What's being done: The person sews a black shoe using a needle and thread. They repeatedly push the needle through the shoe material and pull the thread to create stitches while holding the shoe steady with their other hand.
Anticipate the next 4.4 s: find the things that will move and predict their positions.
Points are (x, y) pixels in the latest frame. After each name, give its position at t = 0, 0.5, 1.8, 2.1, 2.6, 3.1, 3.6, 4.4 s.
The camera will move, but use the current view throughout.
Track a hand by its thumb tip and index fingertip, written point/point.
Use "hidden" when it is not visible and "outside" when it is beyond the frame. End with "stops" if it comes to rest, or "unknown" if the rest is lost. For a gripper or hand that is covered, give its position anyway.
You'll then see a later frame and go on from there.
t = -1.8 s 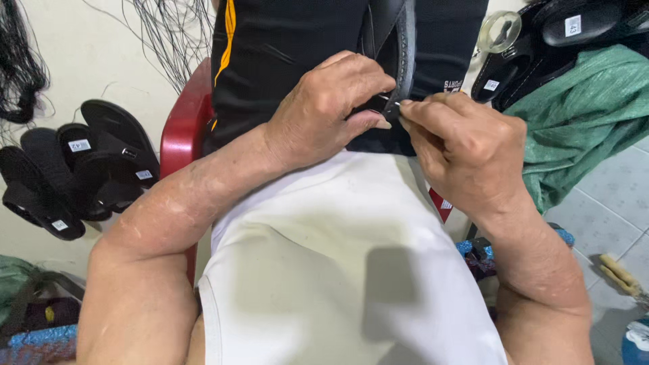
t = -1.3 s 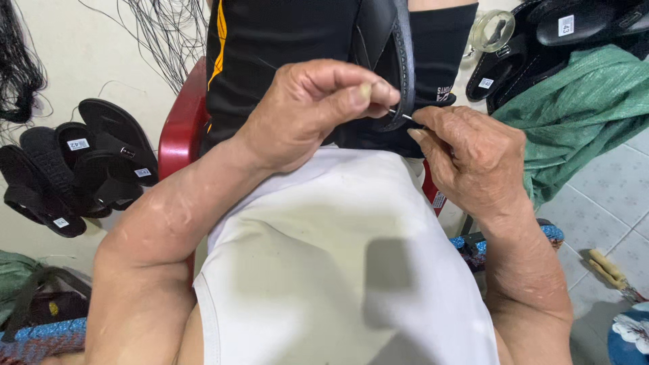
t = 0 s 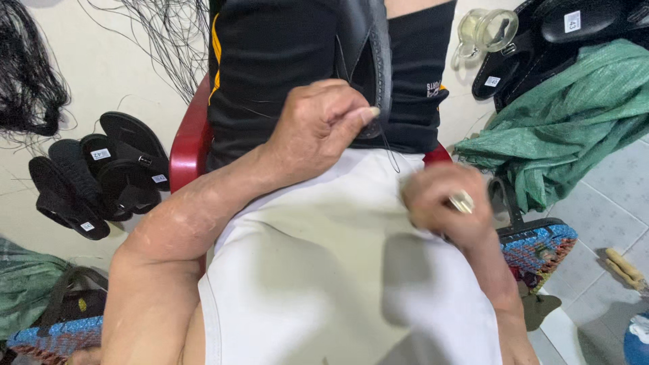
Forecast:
sewing awl with brass collar: (459, 203) (439, 134) (581, 98) (492, 125) (452, 100) (456, 138) (412, 127) (422, 124)
black sewing thread: (388, 150) (377, 128) (298, 79) (339, 106) (363, 137) (320, 104) (268, 93) (264, 94)
left hand: (370, 107)/(370, 118) (358, 98)/(349, 109) (228, 30)/(216, 66) (325, 108)/(302, 53) (335, 115)/(335, 135) (260, 89)/(269, 93) (364, 134)/(355, 91) (376, 127)/(374, 91)
right hand: (403, 221)/(415, 223) (397, 139)/(398, 141) (551, 89)/(559, 87) (463, 111)/(455, 117) (426, 119)/(428, 139) (449, 150)/(431, 122) (407, 136)/(404, 124) (415, 116)/(403, 119)

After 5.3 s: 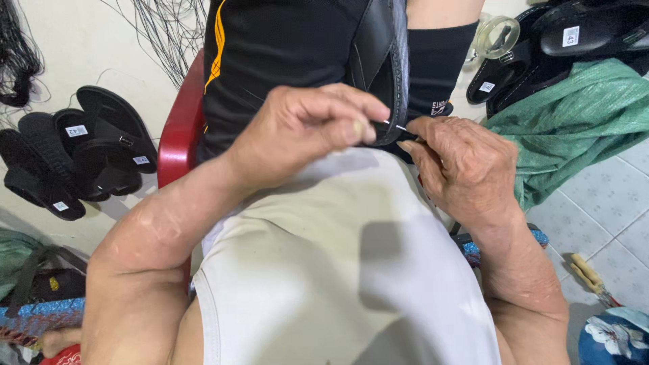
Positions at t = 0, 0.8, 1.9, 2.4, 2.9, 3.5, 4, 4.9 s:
black sandal: (380, 63) (388, 42) (382, 53) (382, 53) (382, 53) (382, 53) (382, 64) (395, 52)
sewing awl with brass collar: (416, 134) (461, 187) (491, 138) (562, 76) (481, 141) (474, 102) (485, 164) (410, 133)
black sewing thread: (373, 124) (423, 148) (399, 142) (424, 111) (347, 105) (381, 131) (411, 146) hidden
left hand: (364, 128)/(372, 135) (388, 113)/(397, 97) (389, 132)/(384, 146) (360, 99)/(334, 127) (345, 120)/(318, 46) (370, 99)/(356, 125) (394, 137)/(400, 134) (369, 166)/(379, 100)
right hand: (405, 135)/(413, 129) (443, 178)/(444, 167) (429, 158)/(415, 142) (523, 78)/(527, 72) (455, 123)/(446, 123) (440, 114)/(445, 133) (432, 153)/(437, 176) (397, 116)/(407, 134)

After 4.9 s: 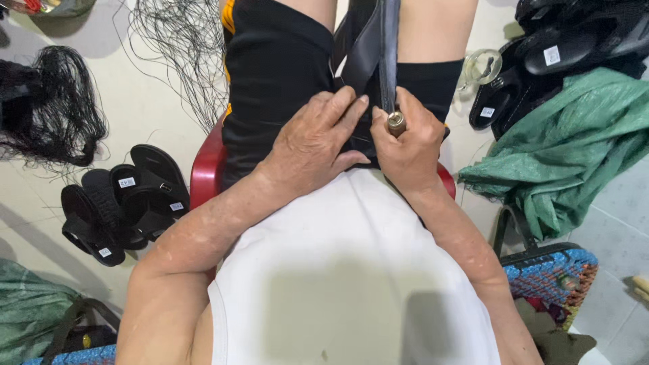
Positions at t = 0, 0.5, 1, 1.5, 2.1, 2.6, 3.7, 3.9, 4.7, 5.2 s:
black sandal: (373, 61) (365, 78) (353, 102) (352, 104) (355, 104) (360, 100) (361, 98) (361, 98) (361, 98) (354, 94)
sewing awl with brass collar: (396, 122) (382, 144) (383, 164) (384, 161) (383, 156) (392, 157) (380, 147) (381, 147) (391, 154) (413, 176)
black sewing thread: hidden hidden (261, 135) (330, 154) (333, 157) (337, 155) (341, 140) (339, 133) (364, 144) (370, 164)
left hand: (367, 162)/(363, 97) (352, 170)/(351, 121) (352, 166)/(349, 133) (348, 151)/(342, 144) (353, 157)/(349, 136) (356, 156)/(353, 134) (322, 129)/(336, 145) (321, 114)/(336, 124) (356, 145)/(355, 147) (331, 132)/(334, 122)
right hand: (382, 110)/(392, 122) (365, 127)/(374, 110) (384, 172)/(382, 161) (385, 168)/(384, 159) (386, 161)/(382, 156) (387, 153)/(379, 153) (376, 149)/(377, 144) (375, 149)/(378, 144) (390, 160)/(393, 154) (375, 173)/(394, 152)

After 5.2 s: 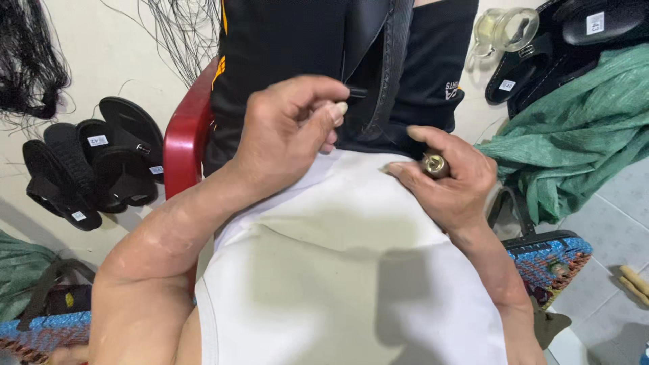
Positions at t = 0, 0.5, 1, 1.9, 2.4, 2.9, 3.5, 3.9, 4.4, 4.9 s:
sewing awl with brass collar: (434, 164) (470, 179) (463, 134) (587, 119) (464, 117) (443, 129) (451, 149) (402, 134) (411, 126) (399, 119)
black sewing thread: (385, 148) (401, 148) (381, 135) (301, 91) (379, 139) (365, 133) (284, 40) (275, 62) (263, 89) (260, 89)
left hand: (342, 106)/(347, 92) (368, 119)/(362, 115) (357, 133)/(335, 144) (214, 44)/(159, 1) (333, 119)/(351, 132) (343, 127)/(341, 146) (164, 30)/(174, 47) (357, 144)/(354, 95) (375, 140)/(370, 99) (370, 132)/(371, 89)
right hand: (388, 157)/(414, 134) (422, 185)/(417, 177) (411, 149)/(397, 127) (562, 99)/(560, 97) (440, 113)/(419, 119) (398, 128)/(409, 145) (451, 151)/(439, 127) (401, 139)/(399, 130) (414, 124)/(407, 128) (400, 112)/(388, 118)

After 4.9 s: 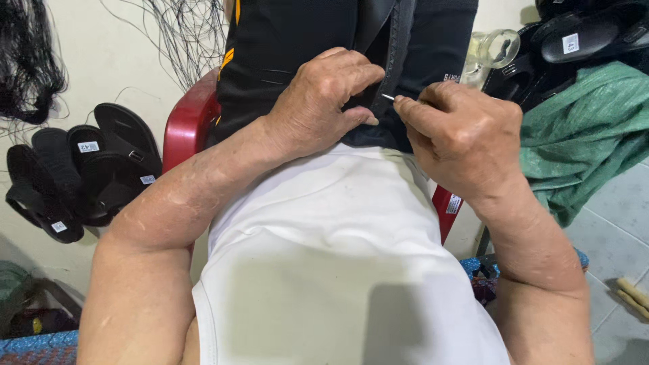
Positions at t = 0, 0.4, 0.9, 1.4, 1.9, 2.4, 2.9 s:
black sandal: (383, 46) (385, 44) (391, 35) (391, 35) (385, 36) stops
sewing awl with brass collar: (409, 104) (404, 104) (410, 101) (421, 128) (432, 137) (494, 128) (406, 136)
black sewing thread: (272, 77) (277, 74) (375, 85) (393, 102) (383, 116) (410, 117) (362, 106)
left hand: (377, 123)/(381, 76) (368, 105)/(367, 82) (371, 71)/(380, 62) (371, 99)/(380, 92) (369, 91)/(368, 87) (369, 105)/(358, 116) (360, 120)/(360, 125)
right hand: (410, 97)/(399, 103) (403, 103)/(403, 101) (405, 102)/(408, 99) (421, 147)/(423, 133) (394, 123)/(399, 121) (454, 141)/(433, 129) (374, 121)/(367, 107)

